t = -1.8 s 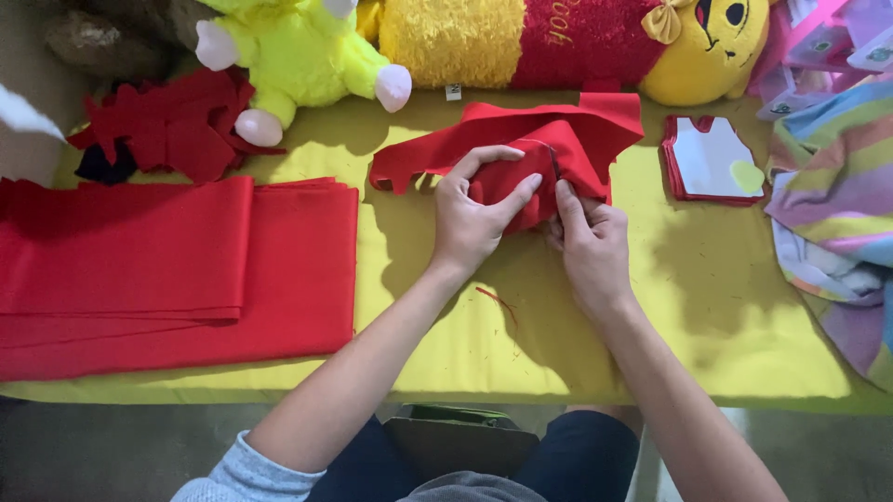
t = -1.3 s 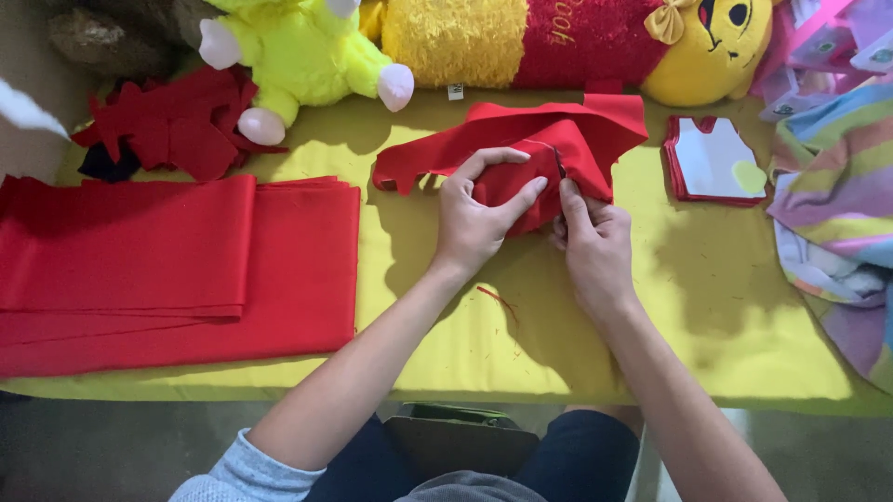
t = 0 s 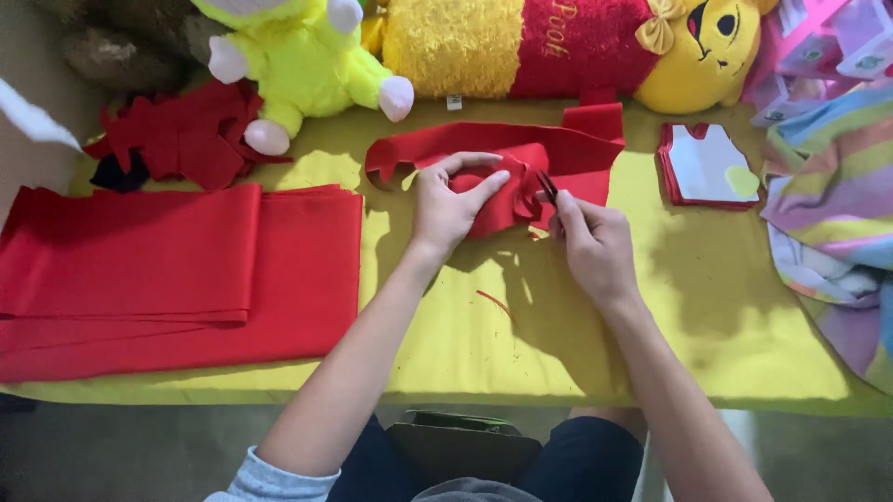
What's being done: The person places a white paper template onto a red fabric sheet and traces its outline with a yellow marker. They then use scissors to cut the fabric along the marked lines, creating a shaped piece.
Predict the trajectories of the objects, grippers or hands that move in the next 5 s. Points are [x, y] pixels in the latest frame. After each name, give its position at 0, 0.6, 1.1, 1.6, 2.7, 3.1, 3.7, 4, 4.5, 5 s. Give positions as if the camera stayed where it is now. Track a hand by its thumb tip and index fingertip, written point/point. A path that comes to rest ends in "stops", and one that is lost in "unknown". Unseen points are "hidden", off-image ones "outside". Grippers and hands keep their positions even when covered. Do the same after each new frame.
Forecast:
left hand: [514, 172]/[505, 152] [510, 177]/[500, 140] [517, 181]/[509, 145] [524, 196]/[519, 148] [527, 191]/[517, 141] [526, 193]/[514, 138] [532, 193]/[519, 137] [534, 193]/[519, 137] [537, 198]/[524, 140] [540, 201]/[520, 138]
right hand: [561, 196]/[551, 240] [555, 199]/[550, 242] [553, 197]/[550, 245] [554, 197]/[545, 233] [558, 203]/[540, 197] [556, 202]/[542, 195] [558, 194]/[540, 220] [560, 192]/[542, 201] [560, 190]/[543, 217] [560, 192]/[544, 224]

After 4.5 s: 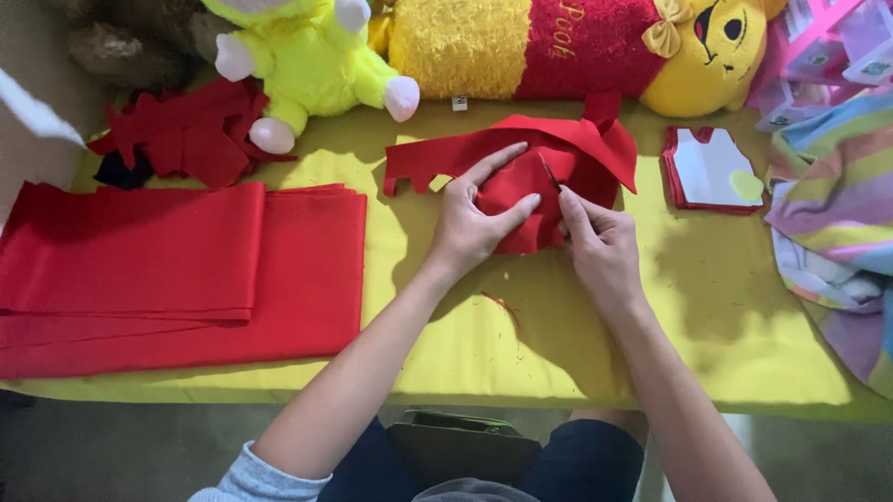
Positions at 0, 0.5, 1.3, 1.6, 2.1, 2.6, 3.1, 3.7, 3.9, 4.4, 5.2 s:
red fabric piece with traced outline: [533, 169] [536, 168] [539, 170] [541, 170] [541, 171] [512, 161] [504, 176] [507, 179] stops
small black thread snips (scissors): [560, 188] [561, 186] [566, 184] [567, 185] [569, 183] [577, 205] [543, 193] [541, 204] stops
left hand: [542, 201]/[530, 142] [545, 204]/[526, 140] [548, 213]/[527, 137] [551, 213]/[529, 137] [559, 211]/[536, 143] [491, 163]/[471, 114] [481, 184]/[490, 153] [496, 207]/[500, 157] [499, 213]/[505, 161] stops
right hand: [565, 193]/[548, 219] [565, 195]/[548, 226] [569, 193]/[549, 213] [573, 195]/[553, 204] [570, 190]/[550, 193] [587, 184]/[551, 206] [553, 196]/[555, 235] [551, 204]/[553, 245] [548, 204]/[553, 244] stops

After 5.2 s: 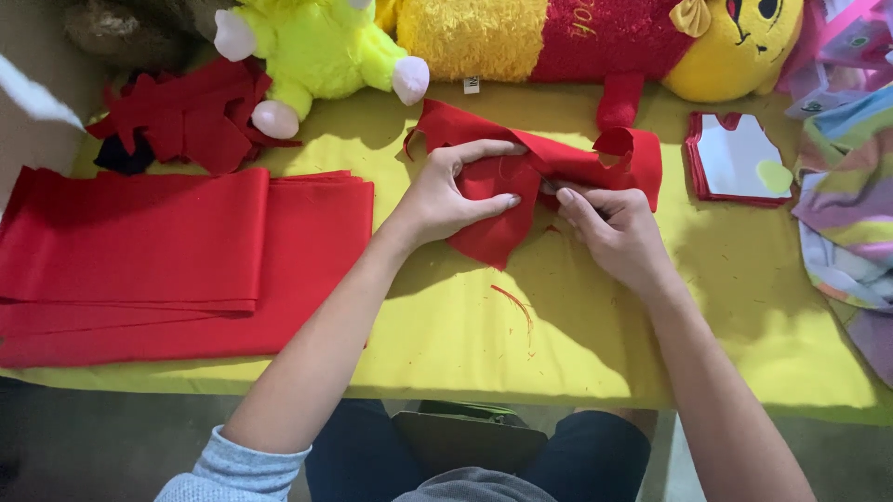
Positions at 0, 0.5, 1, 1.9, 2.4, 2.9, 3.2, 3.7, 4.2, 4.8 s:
red fabric piece with traced outline: [530, 167] [531, 169] [530, 167] [524, 160] [519, 185] [532, 199] [536, 184] [570, 144] [538, 136] [556, 136]
small black thread snips (scissors): [557, 192] [558, 190] [554, 192] [575, 196] [585, 214] [627, 209] [606, 192] [628, 156] [609, 165] [555, 191]
left hand: [520, 204]/[526, 142] [522, 205]/[527, 145] [519, 207]/[528, 147] [502, 172]/[504, 114] [495, 197]/[517, 157] [505, 217]/[528, 182] [517, 208]/[521, 128] [531, 203]/[505, 235] [506, 153]/[448, 64] [504, 144]/[499, 111]
right hand: [560, 195]/[567, 234] [566, 191]/[564, 232] [559, 199]/[564, 230] [581, 180]/[557, 212] [595, 196]/[565, 208] [569, 195]/[587, 172] [563, 177]/[570, 182] [598, 155]/[604, 181] [573, 167]/[566, 202] [561, 175]/[547, 238]

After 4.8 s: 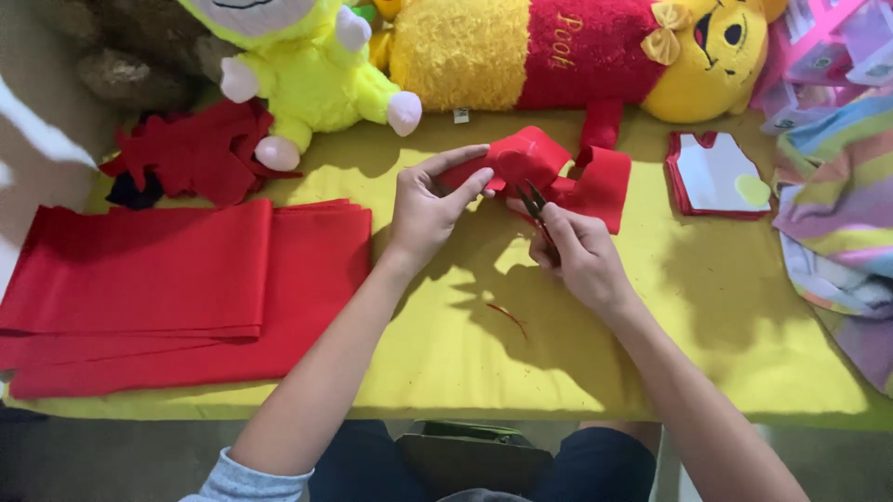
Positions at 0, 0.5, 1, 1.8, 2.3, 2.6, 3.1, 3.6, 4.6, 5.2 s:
left hand: [489, 171]/[484, 141] [503, 183]/[498, 153] [503, 180]/[494, 147] [508, 194]/[495, 151] [512, 193]/[497, 146] [512, 194]/[496, 149] [512, 191]/[494, 143] [514, 193]/[496, 139] [518, 200]/[502, 139] [520, 201]/[499, 138]
right hand: [543, 198]/[533, 258] [538, 196]/[529, 257] [544, 193]/[544, 244] [544, 200]/[529, 230] [542, 199]/[548, 248] stops

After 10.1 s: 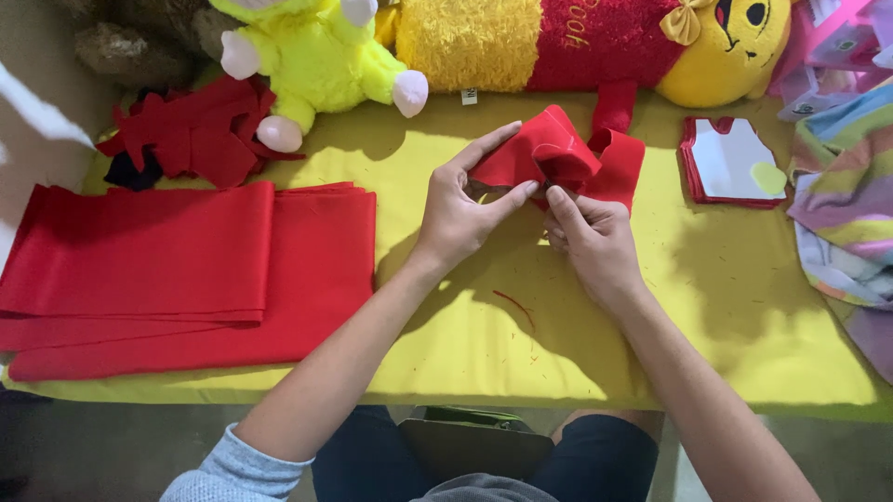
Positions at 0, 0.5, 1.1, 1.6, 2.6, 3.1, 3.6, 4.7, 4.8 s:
red fabric piece with traced outline: [557, 152] [557, 151] [558, 151] [558, 153] [572, 154] [563, 156] [552, 193] [538, 172] [537, 170]
small black thread snips (scissors): [548, 185] [549, 186] [550, 186] [549, 186] [606, 185] [632, 178] [589, 207] [563, 208] [562, 206]
left hand: [537, 187]/[517, 121] [537, 188]/[516, 122] [536, 188]/[517, 122] [536, 188]/[516, 121] [567, 254]/[540, 140] [576, 278]/[573, 152] [527, 212]/[514, 147] [519, 198]/[527, 158] [518, 197]/[527, 156]
right hand: [553, 188]/[557, 234] [552, 188]/[552, 231] [554, 187]/[556, 233] [555, 188]/[559, 234] [580, 179]/[579, 195] [584, 181]/[593, 174] [549, 214]/[545, 198] [539, 209]/[545, 187] [544, 206]/[550, 186]

